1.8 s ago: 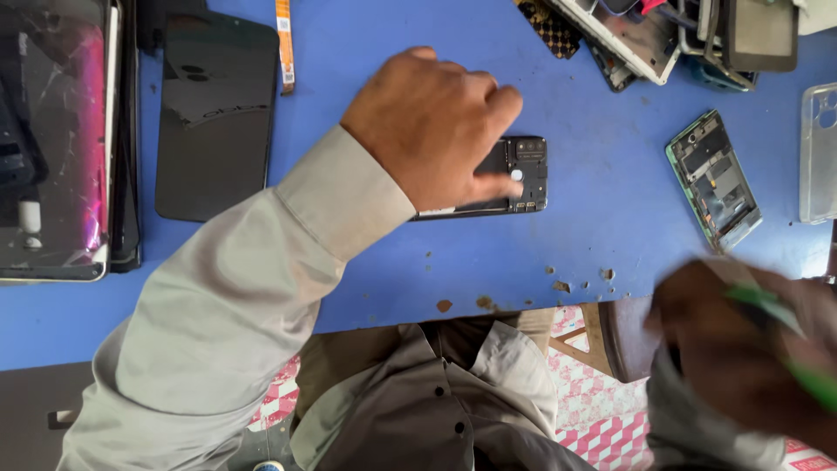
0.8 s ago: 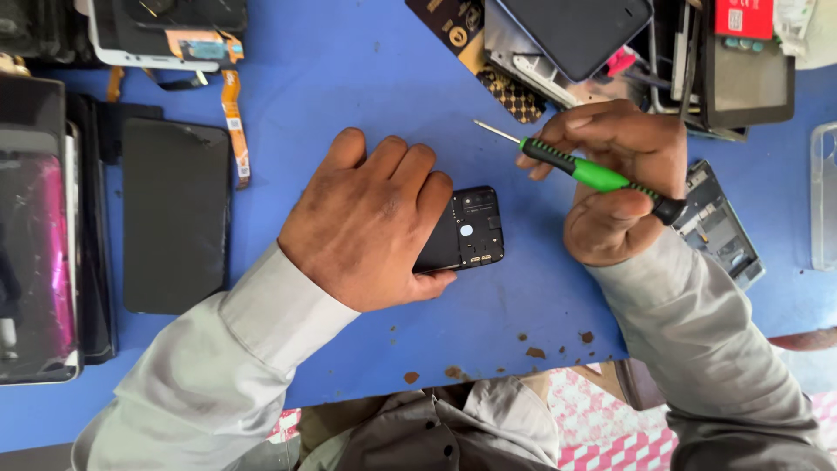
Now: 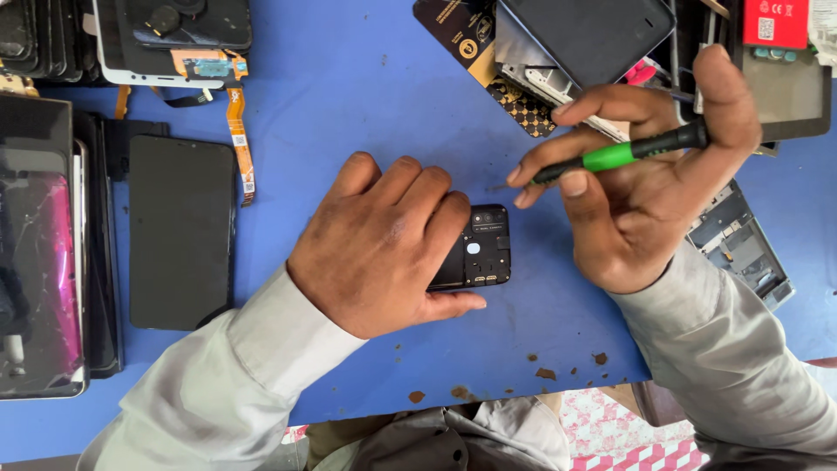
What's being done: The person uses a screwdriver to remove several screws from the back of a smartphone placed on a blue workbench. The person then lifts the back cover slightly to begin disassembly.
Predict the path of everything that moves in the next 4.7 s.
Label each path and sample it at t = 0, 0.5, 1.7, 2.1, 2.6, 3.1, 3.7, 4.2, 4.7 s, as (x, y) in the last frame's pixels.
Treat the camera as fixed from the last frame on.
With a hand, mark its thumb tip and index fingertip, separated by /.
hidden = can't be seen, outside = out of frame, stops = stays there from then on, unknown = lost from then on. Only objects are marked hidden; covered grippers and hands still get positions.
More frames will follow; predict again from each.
green and black screwdriver: (608, 157) (600, 159) (555, 187) (558, 195) (536, 216) (535, 208) (536, 205) (543, 195) (535, 203)
left hand: (467, 311)/(446, 219) (458, 309)/(450, 209) (454, 298)/(453, 211) stops
right hand: (571, 174)/(709, 85) (561, 166)/(684, 105) (514, 202)/(582, 138) (504, 226)/(579, 156) (503, 248)/(528, 225) (530, 223)/(528, 222) (544, 214)/(547, 204) (525, 213)/(543, 170) (516, 234)/(542, 191)

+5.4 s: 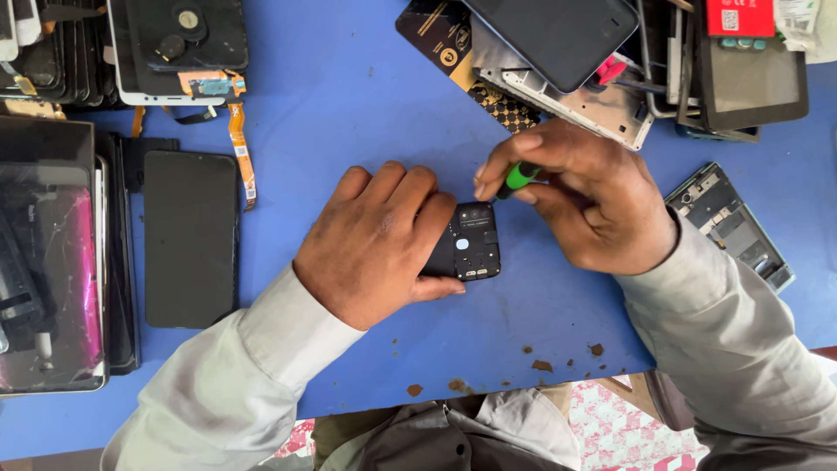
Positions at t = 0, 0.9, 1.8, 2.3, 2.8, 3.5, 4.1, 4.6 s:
black smartphone with exposed back: (439, 246) (438, 247) (439, 247) (431, 252) (420, 253) stops
green and black screwdriver: (519, 177) (514, 192) (520, 182) (558, 154) (528, 226) (512, 223) stops
left hand: (446, 297)/(439, 209) (448, 293)/(436, 213) (465, 293)/(436, 209) (457, 224)/(451, 197) (426, 193)/(422, 185) (414, 184)/(408, 180) (419, 185)/(406, 185) (422, 190)/(406, 188)
right hand: (511, 195)/(516, 149) (525, 196)/(520, 170) (525, 202)/(534, 163) (554, 155)/(614, 82) (511, 218)/(487, 178) (509, 222)/(490, 205) (517, 232)/(495, 209) (518, 227)/(495, 207)

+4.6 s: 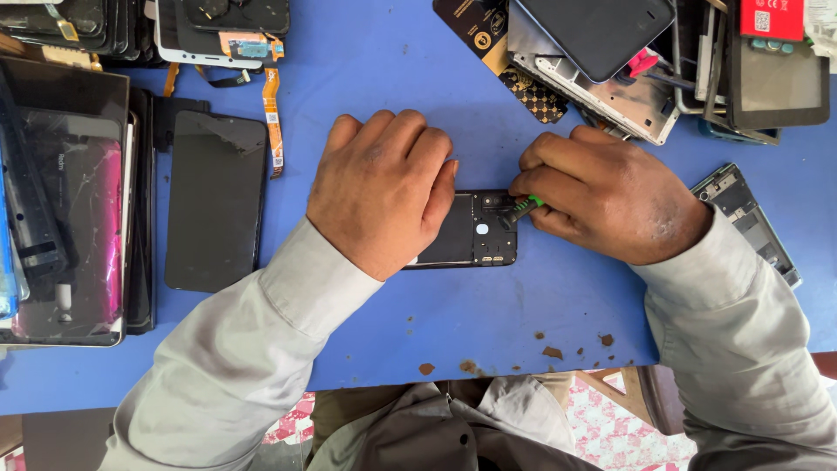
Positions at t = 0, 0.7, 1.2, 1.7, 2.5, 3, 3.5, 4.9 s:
green and black screwdriver: (530, 203) (525, 203) (530, 204) (527, 206) (580, 149) (562, 154) (540, 170) (511, 197)
left hand: (451, 166)/(436, 162) (453, 175)/(436, 173) (452, 175)/(437, 174) (451, 175)/(436, 174) (454, 176)/(436, 174) (452, 149)/(431, 154) (499, 304)/(493, 297) (512, 456)/(524, 449)
right hand: (540, 211)/(520, 188) (537, 215)/(523, 191) (540, 217)/(518, 193) (537, 217)/(521, 193) (567, 146)/(559, 129) (543, 175)/(590, 95) (536, 176)/(598, 119) (497, 247)/(501, 181)

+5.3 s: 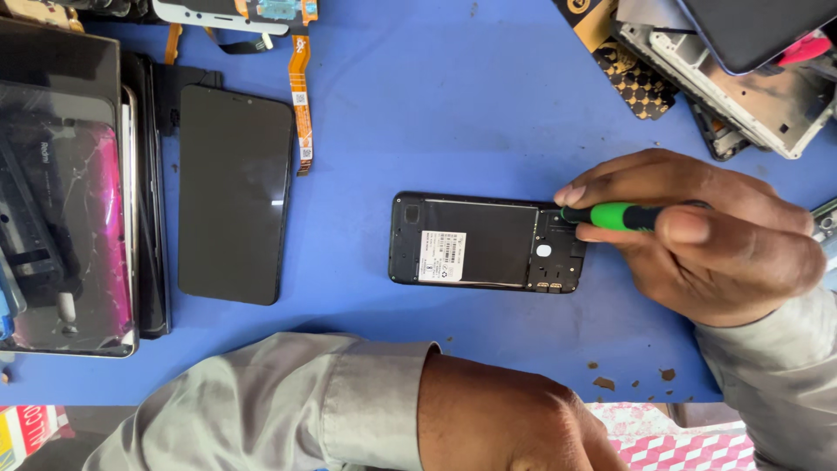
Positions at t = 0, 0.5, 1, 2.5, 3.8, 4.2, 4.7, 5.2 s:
green and black screwdriver: (612, 216) (594, 236) (596, 235) (598, 220) (643, 200) (756, 161) (694, 175) (617, 210)
left hand: outside outside outside (548, 243)/(512, 219) (527, 212)/(528, 198) (536, 215)/(529, 209) (513, 199)/(504, 199) (512, 186)/(489, 179)
right hand: (586, 224)/(625, 204) (587, 255)/(605, 255) (587, 259)/(604, 250) (583, 214)/(633, 220) (629, 197)/(715, 149) (700, 153)/outside (647, 180)/outside (583, 209)/(672, 184)

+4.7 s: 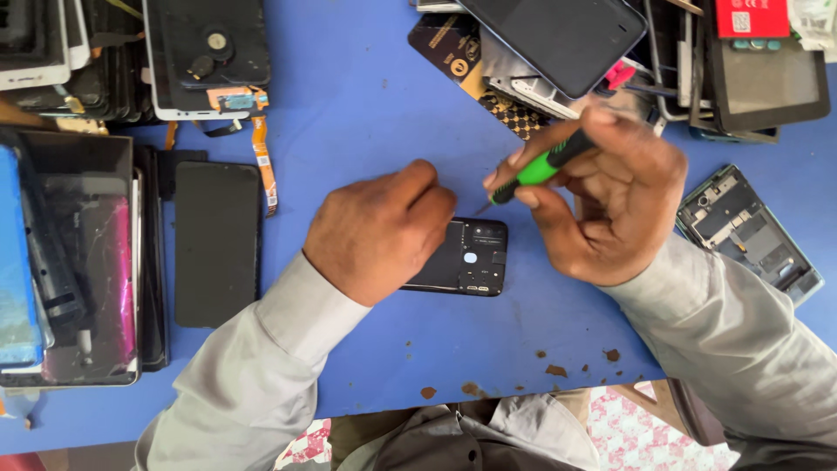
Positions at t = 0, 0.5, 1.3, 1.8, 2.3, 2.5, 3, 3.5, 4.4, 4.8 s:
black smartphone with exposed back: (437, 256) (433, 253) (428, 255) (432, 254) (432, 258) (433, 247) (435, 196) (431, 190) (403, 156) (391, 164)
green and black screwdriver: (538, 169) (501, 206) (491, 212) (531, 231) (501, 235) (522, 213) (536, 200) (507, 203) (641, 170) (626, 170)
left hand: (443, 217)/(434, 218) (442, 208)/(422, 205) (444, 210)/(427, 205) (437, 289)/(422, 212) (422, 296)/(417, 215) (417, 284)/(422, 201) (398, 180)/(399, 178) (412, 189)/(411, 181) (383, 168)/(375, 155) (377, 147)/(360, 142)
right hand: (528, 183)/(584, 111) (494, 215)/(505, 173) (496, 227)/(493, 189) (505, 206)/(491, 192) (498, 235)/(477, 223) (519, 220)/(481, 197) (482, 201)/(492, 168) (499, 206)/(484, 186) (554, 163)/(561, 144) (551, 157)/(548, 145)

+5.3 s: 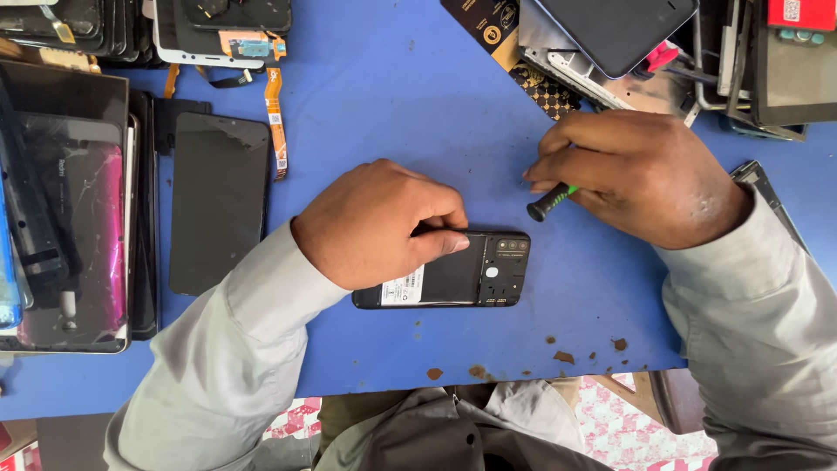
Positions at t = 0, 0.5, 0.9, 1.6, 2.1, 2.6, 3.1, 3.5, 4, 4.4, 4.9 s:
black smartphone with exposed back: (442, 270) (444, 269) (446, 268) (442, 262) (444, 251) (443, 237) (445, 231) stops
green and black screwdriver: (561, 192) (517, 195) (499, 191) (533, 169) (617, 116) (636, 96) (584, 165) (568, 175) (565, 183) (562, 191) (541, 209)
left hand: (460, 245)/(451, 234) (460, 245)/(440, 235) (463, 242)/(444, 233) (462, 233)/(443, 222) (463, 217)/(444, 206) (446, 198)/(434, 194) (452, 193)/(432, 182) (455, 179)/(426, 176) (454, 185)/(429, 179) (453, 195)/(430, 181) (453, 198)/(433, 181)
right hand: (577, 189)/(540, 176) (511, 191)/(497, 174) (512, 178)/(478, 166) (517, 167)/(506, 145) (552, 105)/(570, 77) (581, 122)/(619, 67) (545, 194)/(658, 100) (536, 200)/(597, 111) (525, 205)/(578, 123) (527, 225)/(577, 134) (550, 212)/(525, 188)

